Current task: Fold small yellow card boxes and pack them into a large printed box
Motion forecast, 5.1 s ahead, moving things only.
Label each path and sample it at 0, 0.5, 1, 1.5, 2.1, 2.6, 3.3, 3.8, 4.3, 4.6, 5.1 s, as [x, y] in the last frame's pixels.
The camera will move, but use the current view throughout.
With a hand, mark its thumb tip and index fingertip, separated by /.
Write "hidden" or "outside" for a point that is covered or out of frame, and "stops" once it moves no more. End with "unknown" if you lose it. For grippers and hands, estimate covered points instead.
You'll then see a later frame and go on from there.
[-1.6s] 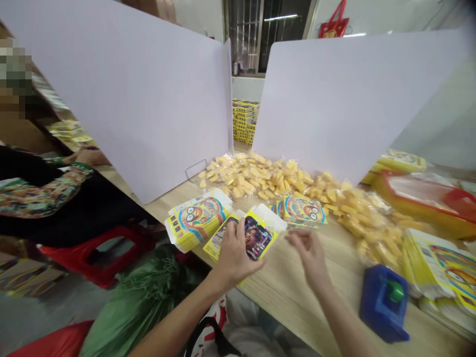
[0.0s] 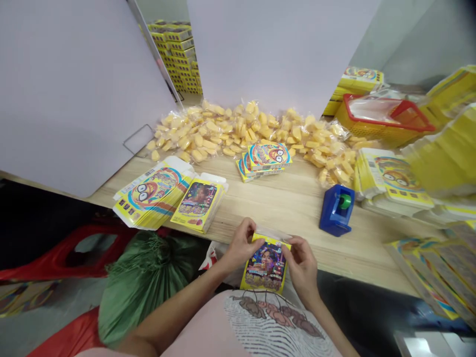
small yellow card box: [266, 263] [265, 265] [265, 266] [268, 259] [260, 244] [257, 251] [258, 258] [254, 250] [266, 149] [270, 147] [270, 147]
small yellow card box: [198, 202] [198, 202] [198, 202] [198, 202] [198, 202] [198, 202] [198, 202] [198, 202] [200, 202] [219, 201] [269, 256]
left hand: [265, 239]/[260, 232] [263, 237]/[264, 237] [263, 241]/[263, 240] [268, 234]/[267, 229] [268, 221]/[266, 216] [277, 234]/[278, 230] [275, 244]/[280, 239] [259, 214]/[264, 212] [209, 211]/[195, 192] [229, 218]/[198, 189] [260, 240]/[261, 221]
right hand: [284, 246]/[285, 239] [281, 241]/[280, 241] [282, 245]/[282, 247] [343, 226]/[342, 223] [340, 228]/[334, 230] [296, 238]/[299, 244] [281, 244]/[275, 244] [276, 239]/[269, 225] [281, 136]/[282, 142] [256, 181]/[265, 182] [285, 245]/[290, 229]

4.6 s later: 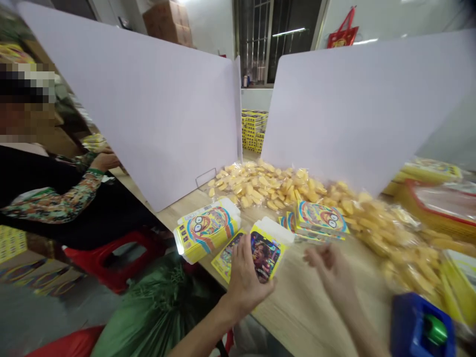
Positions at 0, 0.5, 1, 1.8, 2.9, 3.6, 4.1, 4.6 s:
small yellow card box: [264, 254] outside outside outside outside outside [304, 334] [299, 349]
left hand: [271, 279]/[251, 235] [306, 330]/[307, 301] [307, 331]/[309, 322] [314, 336]/[318, 317] [325, 342]/[322, 349] [323, 327]/[317, 314] [322, 309]/[318, 302] [334, 340]/[333, 329]
right hand: [312, 249]/[320, 252] outside/[348, 333] outside/[347, 341] outside/[347, 348] outside [437, 347]/[437, 354] outside [339, 340]/[344, 354]

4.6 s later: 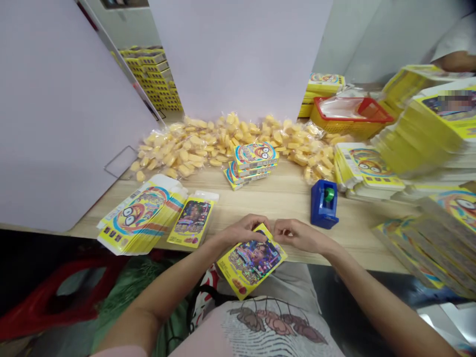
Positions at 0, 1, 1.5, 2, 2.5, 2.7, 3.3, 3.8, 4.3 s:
small yellow card box: [251, 261] [254, 222] [256, 153] [262, 149] stops
small yellow card box: [191, 221] [191, 221] [196, 216] [261, 246] [262, 270] [264, 272] [266, 268] stops
right hand: [275, 239]/[279, 244] [274, 206]/[273, 194] [271, 137]/[275, 136] [271, 231]/[277, 222] [267, 245]/[257, 238] [265, 250]/[257, 237] [280, 254]/[281, 240] [281, 245]/[278, 246] [280, 238]/[282, 245]

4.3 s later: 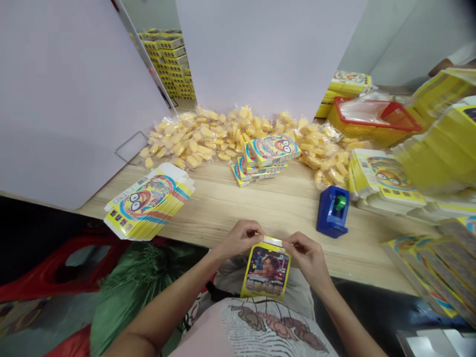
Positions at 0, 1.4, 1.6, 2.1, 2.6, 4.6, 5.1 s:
small yellow card box: [266, 270] [263, 266] [265, 262] [260, 263] [262, 268] [266, 153] hidden
left hand: [266, 237]/[264, 244] [264, 246]/[262, 234] [268, 241]/[266, 232] [279, 251]/[280, 241] [275, 258]/[282, 246] [226, 155]/[232, 160] [257, 151]/[266, 163]

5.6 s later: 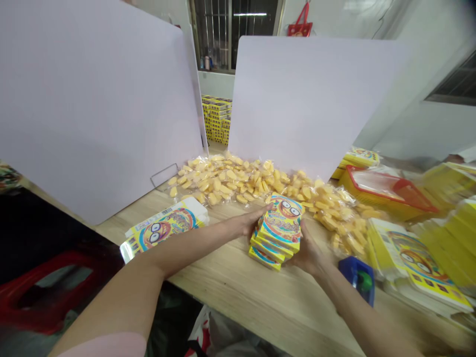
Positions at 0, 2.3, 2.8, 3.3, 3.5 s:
right hand: [301, 219]/[276, 230] [292, 240]/[271, 234] unknown

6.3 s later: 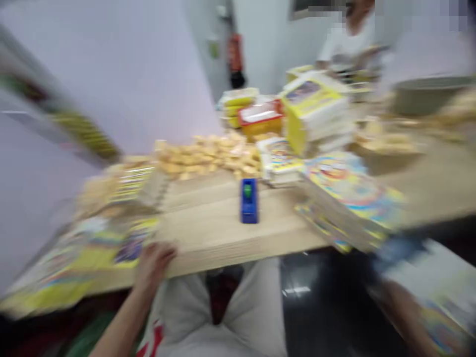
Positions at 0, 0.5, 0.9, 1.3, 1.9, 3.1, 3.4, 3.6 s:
large printed box: [435, 297] [453, 314] [469, 328] outside hidden outside [139, 314] [98, 323]
left hand: [180, 240]/[174, 242] [159, 269]/[159, 272] [209, 284]/[209, 274] [247, 323]/[255, 288] outside [126, 316]/[166, 264] [143, 272]/[163, 259] [113, 281]/[91, 250]

